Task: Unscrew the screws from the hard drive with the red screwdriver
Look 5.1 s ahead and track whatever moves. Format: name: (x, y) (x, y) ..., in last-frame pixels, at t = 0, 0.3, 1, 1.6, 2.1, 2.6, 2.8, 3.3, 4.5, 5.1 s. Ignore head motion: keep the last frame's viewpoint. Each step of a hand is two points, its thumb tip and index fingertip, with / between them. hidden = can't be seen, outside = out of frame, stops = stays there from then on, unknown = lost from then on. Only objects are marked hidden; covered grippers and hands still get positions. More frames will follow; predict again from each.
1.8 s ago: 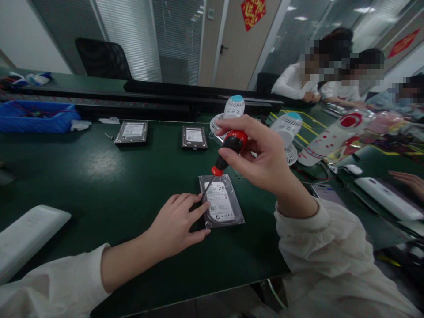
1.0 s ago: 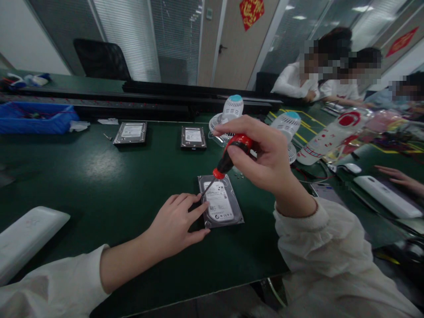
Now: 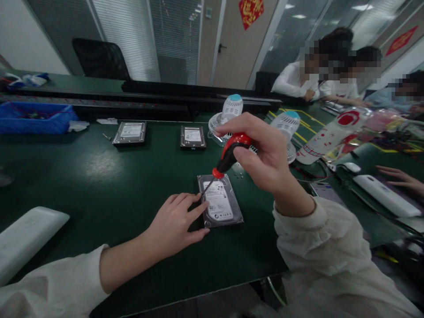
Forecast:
right hand: (235, 151)/(214, 138) (237, 156)/(214, 137) (229, 152)/(214, 133) (223, 146)/(214, 130) (225, 146)/(217, 124) (228, 150)/(216, 128) (230, 151)/(217, 127) (223, 152)/(219, 125) (229, 154)/(216, 134) (221, 153)/(219, 132)

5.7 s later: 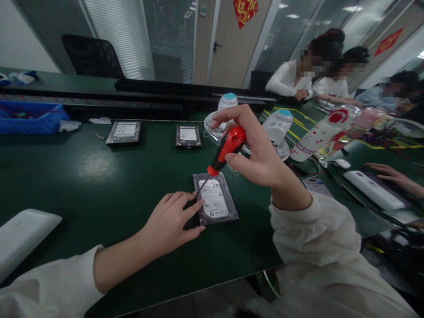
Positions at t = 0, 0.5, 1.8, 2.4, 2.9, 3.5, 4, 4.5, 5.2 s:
right hand: (224, 154)/(212, 126) (219, 153)/(215, 123) (226, 152)/(215, 134) (221, 144)/(212, 137) (219, 147)/(212, 140) (222, 155)/(208, 141) (218, 150)/(209, 142) (217, 145)/(210, 139) (222, 147)/(212, 140)

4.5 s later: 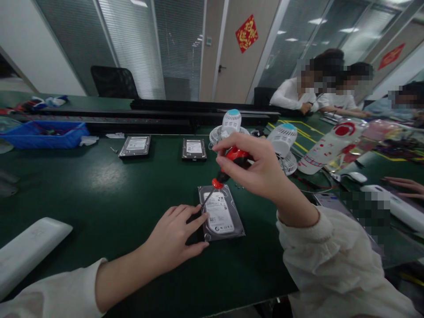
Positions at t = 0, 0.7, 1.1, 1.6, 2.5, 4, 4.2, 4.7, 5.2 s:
right hand: (220, 160)/(214, 154) (225, 162)/(215, 155) (230, 165)/(214, 154) (229, 167)/(213, 152) (220, 169)/(214, 155) (223, 169)/(214, 159) (219, 167)/(214, 156) (219, 163)/(212, 148) (227, 166)/(212, 147)

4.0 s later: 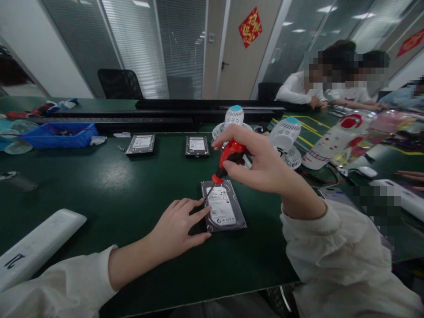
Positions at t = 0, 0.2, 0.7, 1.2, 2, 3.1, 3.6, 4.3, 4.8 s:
right hand: (224, 162)/(215, 152) (220, 160)/(215, 149) (220, 156)/(213, 142) (228, 159)/(213, 141) (225, 164)/(215, 139) (216, 153)/(210, 149) (218, 159)/(208, 154) (217, 160)/(209, 156) (221, 161)/(208, 153)

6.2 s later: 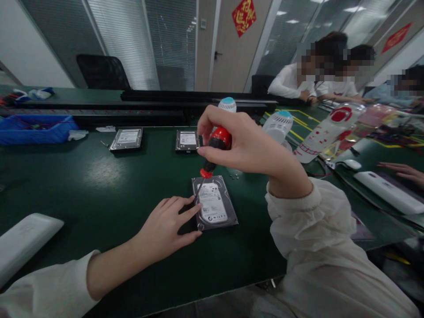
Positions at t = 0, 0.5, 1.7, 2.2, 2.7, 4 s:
red and black screwdriver: (210, 164) (211, 167) (213, 168) (215, 168) (218, 165) (252, 214)
right hand: (204, 151)/(203, 141) (212, 164)/(200, 149) (213, 162)/(201, 145) (215, 163)/(205, 145) (223, 151)/(215, 147) (250, 226)/(248, 220)

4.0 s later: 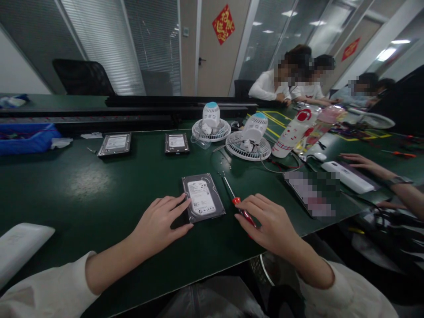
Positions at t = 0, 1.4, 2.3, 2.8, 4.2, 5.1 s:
red and black screwdriver: (238, 204) (230, 211) (230, 211) (236, 209) (260, 194) (260, 194)
hard drive with white label: (203, 196) (203, 196) (203, 196) (203, 196) (185, 180) (141, 146)
left hand: (188, 222)/(190, 200) (187, 222)/(188, 202) (189, 225)/(185, 195) (199, 225)/(188, 189) (179, 191)/(179, 177) (136, 158)/(139, 143)
right hand: (236, 214)/(235, 210) (204, 169)/(205, 173) (236, 155)/(235, 162) (231, 208)/(228, 207) (203, 175)/(197, 173) (178, 182)/(171, 177)

